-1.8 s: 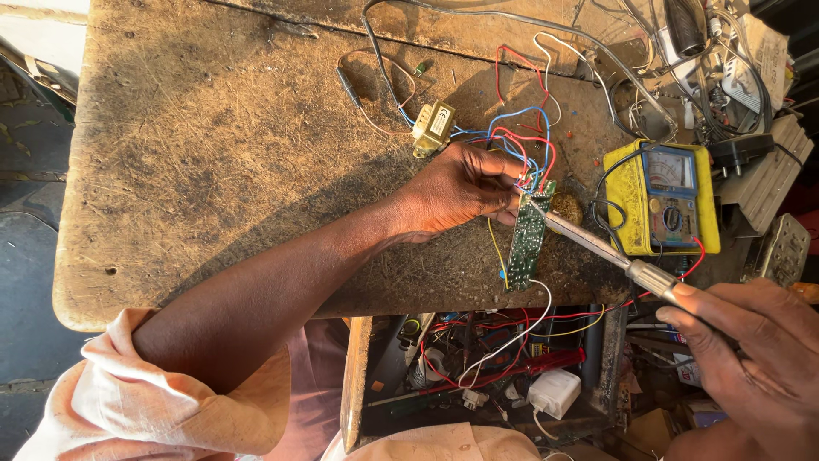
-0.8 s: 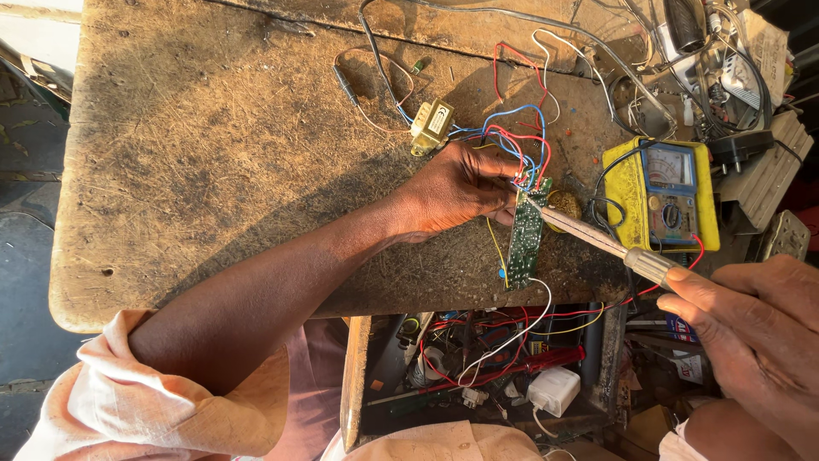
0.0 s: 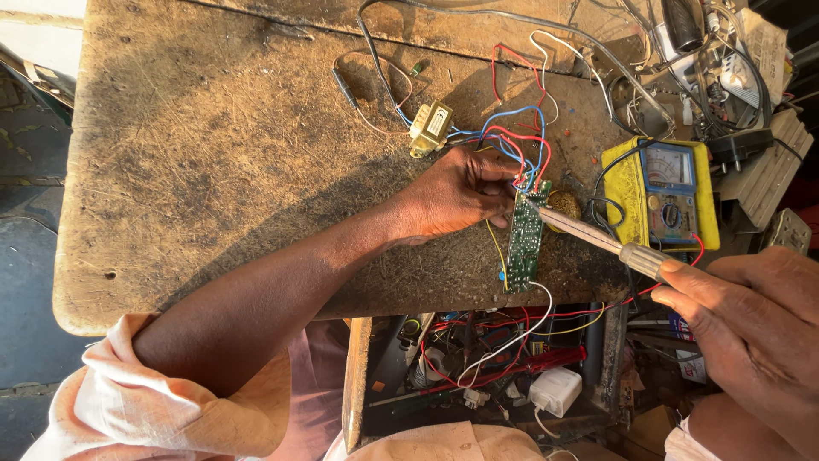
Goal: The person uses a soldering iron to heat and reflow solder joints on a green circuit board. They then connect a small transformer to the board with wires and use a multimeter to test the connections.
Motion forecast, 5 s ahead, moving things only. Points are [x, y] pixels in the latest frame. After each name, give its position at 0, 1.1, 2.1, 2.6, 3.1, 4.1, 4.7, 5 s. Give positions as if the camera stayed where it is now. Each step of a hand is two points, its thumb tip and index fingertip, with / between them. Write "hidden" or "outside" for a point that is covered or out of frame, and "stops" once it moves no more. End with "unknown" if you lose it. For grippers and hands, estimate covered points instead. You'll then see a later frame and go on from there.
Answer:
soldering iron: [642, 261] [637, 274] [676, 275] [668, 268] [661, 266] [645, 280] [645, 284] [716, 313]
left hand: [510, 207]/[530, 177] [518, 239]/[526, 204] [516, 223]/[529, 188] [517, 235]/[527, 199] [517, 234]/[542, 178] [509, 206]/[536, 176] [499, 215]/[526, 182] [492, 207]/[506, 190]
right hand: [668, 304]/[674, 267] [663, 322]/[664, 285] [709, 308]/[722, 287] [700, 296]/[716, 280] [693, 300]/[706, 280] [673, 329]/[662, 300] [677, 331]/[677, 304] [734, 358]/[754, 351]

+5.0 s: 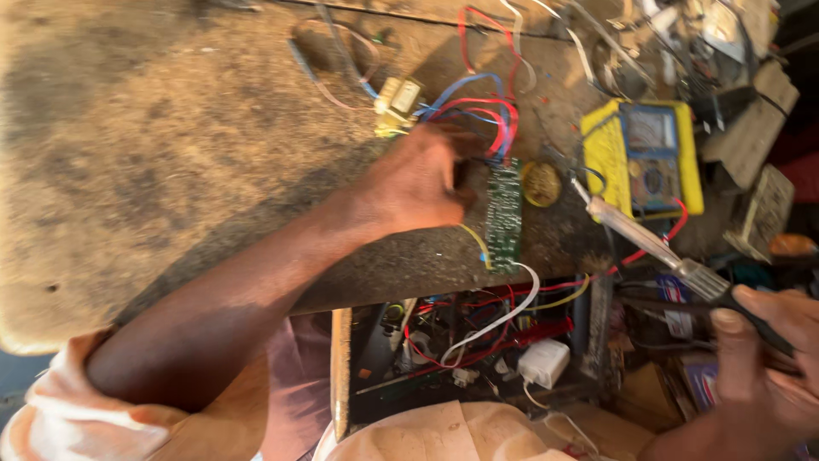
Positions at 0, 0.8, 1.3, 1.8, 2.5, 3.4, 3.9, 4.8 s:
soldering iron: [699, 278] [780, 297] [757, 239] [751, 221] stops
left hand: [469, 182]/[483, 164] [463, 178]/[481, 179] [478, 194]/[506, 176] [483, 198]/[520, 154] [497, 202]/[517, 116] outside outside [392, 141]/[428, 59]
right hand: [718, 319]/[738, 311] [781, 331]/[790, 320] [746, 259]/[756, 250] [707, 233]/[719, 223] [535, 162]/[534, 150] [514, 108]/[515, 96] [561, 95]/[558, 95] [573, 123]/[578, 130]

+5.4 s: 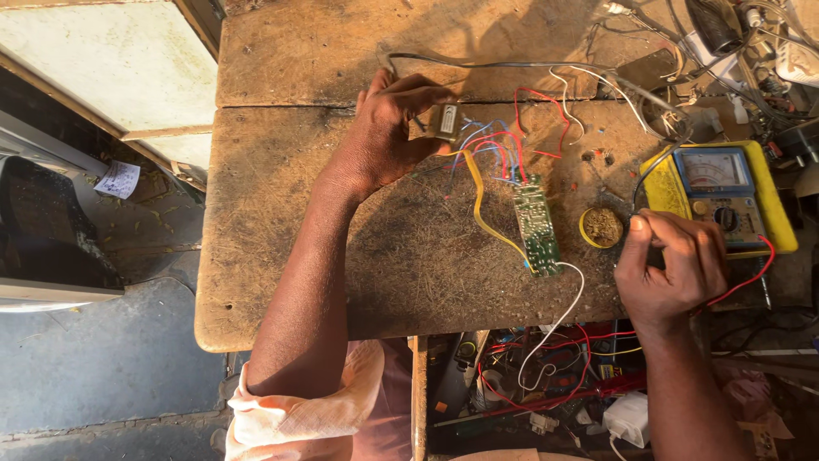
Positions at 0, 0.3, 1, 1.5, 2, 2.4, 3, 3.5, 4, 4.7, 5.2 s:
green circuit board: [536, 228] [536, 228] [536, 228] [536, 228] [536, 228] [536, 228] [551, 206] [545, 213] [529, 233] [517, 234] [517, 234]
small transformer: [444, 122] [441, 138] [428, 142] [426, 143] [428, 142] [444, 150] [434, 134] [432, 147] [430, 162] stops
small round yellow tin: [600, 227] [600, 227] [600, 227] [619, 223] [722, 178] stops
yellow wire: [477, 213] [477, 213] [477, 213] [477, 213] [477, 213] [477, 213] [477, 213] [477, 213] [505, 228] [454, 228] [428, 230]
left hand: [441, 153]/[452, 100] [440, 168]/[454, 116] [442, 156]/[434, 112] [440, 157]/[431, 114] [444, 160]/[435, 117] [480, 166]/[480, 107] [460, 135]/[471, 123] [461, 191]/[476, 176] [467, 174]/[480, 164] [444, 124]/[452, 92] [451, 144]/[463, 100]
right hand: [642, 215]/[649, 220] [641, 213]/[645, 217] [582, 242]/[623, 211] [600, 236]/[642, 205] [677, 217]/[703, 197] [521, 276]/[562, 214] [550, 252]/[574, 227] [539, 261]/[571, 242] [522, 296]/[545, 270] [538, 214]/[554, 182] [472, 177]/[449, 173]

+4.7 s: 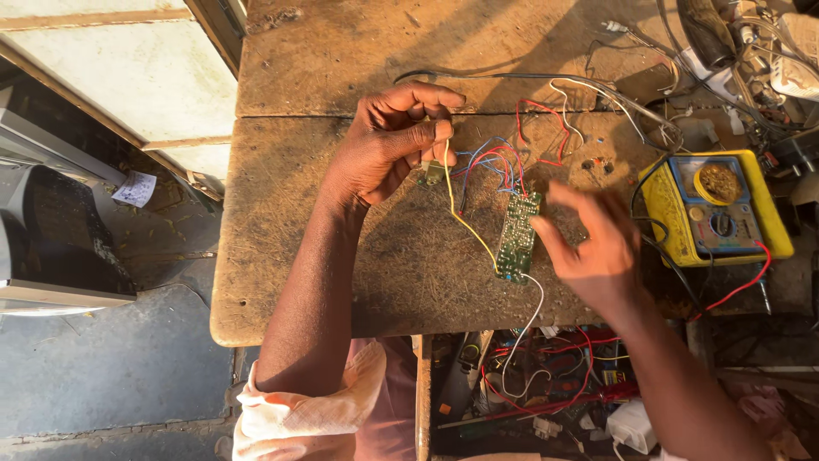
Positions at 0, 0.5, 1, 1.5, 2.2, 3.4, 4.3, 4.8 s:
yellow wire: [454, 213] [441, 218] [440, 209] [452, 206] [471, 197] [472, 210] stops
red and blue wire pair with red LED: [465, 186] hidden hidden hidden [523, 106] [496, 129] [460, 125] [461, 130]
left hand: [448, 131]/[456, 102] [455, 149]/[467, 109] [444, 148]/[452, 88] [443, 147]/[443, 78] [441, 124]/[448, 115] [482, 146]/[488, 131] [456, 126]/[455, 127] [455, 129]/[454, 127]
right hand: [539, 217]/[553, 187] [476, 183]/[453, 179] [530, 82]/[529, 48] [490, 147]/[494, 127] [540, 116]/[538, 106] [495, 134]/[481, 128] [487, 169]/[493, 156] [489, 167]/[493, 165]

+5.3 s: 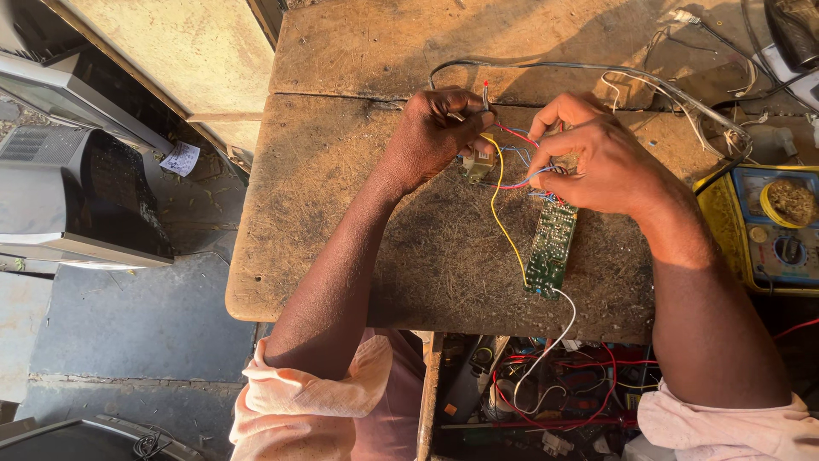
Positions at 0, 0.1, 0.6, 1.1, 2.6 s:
red and blue wire pair with red LED: [495, 123] [495, 124] [494, 125] [498, 122] [513, 137]
left hand: [489, 120]/[489, 119] [488, 123]/[490, 122] [486, 118]/[489, 121] [492, 118]/[491, 123] [512, 138]/[520, 129]
right hand: [535, 185]/[533, 175] [534, 182]/[532, 170] [514, 205]/[511, 200] [544, 172]/[545, 164] [530, 145]/[535, 147]

